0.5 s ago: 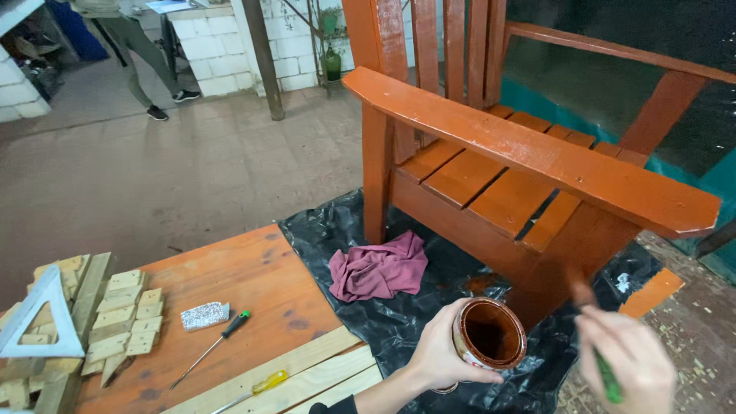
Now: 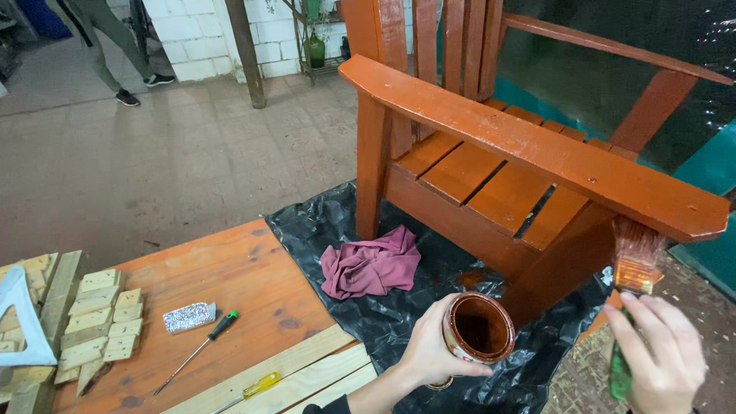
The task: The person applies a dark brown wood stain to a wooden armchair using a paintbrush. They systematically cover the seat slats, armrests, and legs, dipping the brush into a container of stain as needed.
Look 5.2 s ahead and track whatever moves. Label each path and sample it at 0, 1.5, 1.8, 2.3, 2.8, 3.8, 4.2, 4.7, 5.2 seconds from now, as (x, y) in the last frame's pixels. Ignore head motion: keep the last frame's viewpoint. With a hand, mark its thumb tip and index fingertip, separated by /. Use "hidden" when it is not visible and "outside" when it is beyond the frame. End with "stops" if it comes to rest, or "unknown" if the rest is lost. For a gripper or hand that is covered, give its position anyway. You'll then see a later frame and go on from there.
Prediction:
open can of brown wood stain: (477, 330) (518, 351) (528, 350) (525, 348) (513, 339) (431, 293) (395, 272) (386, 246) (384, 237)
green-handled paintbrush: (629, 307) (628, 336) (703, 323) (607, 344) (705, 292) (585, 265) (429, 182) (572, 246) (429, 167)
left hand: (490, 370)/(467, 296) (541, 396)/(500, 311) (555, 394)/(516, 313) (549, 394)/(513, 310) (533, 386)/(499, 300) (447, 331)/(426, 262) (413, 309)/(395, 244) (400, 279)/(380, 217) (401, 272)/(384, 211)
right hand: (597, 331)/(610, 306) (617, 337)/(608, 324) (692, 326)/(678, 309) (608, 353)/(588, 336) (672, 280)/(686, 280) (577, 242)/(579, 250) (420, 180)/(420, 174) (574, 218)/(566, 220) (430, 161)/(426, 153)

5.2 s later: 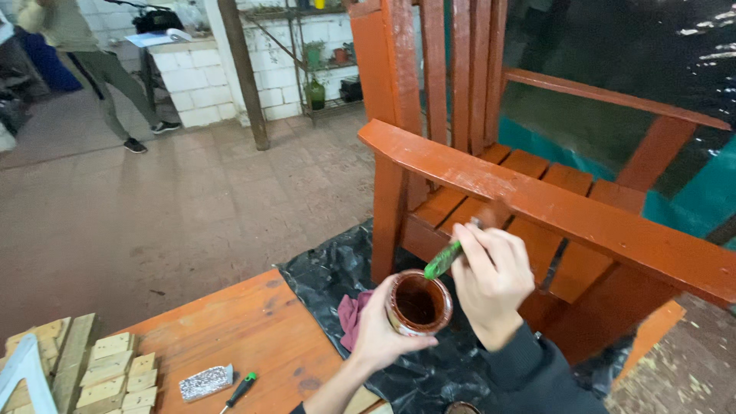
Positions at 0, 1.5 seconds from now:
open can of brown wood stain: (417, 305) (517, 360)
green-handled paintbrush: (463, 239) outside
left hand: (439, 342)/(415, 276) (543, 410)/(515, 325)
right hand: (463, 233)/(459, 227) outside

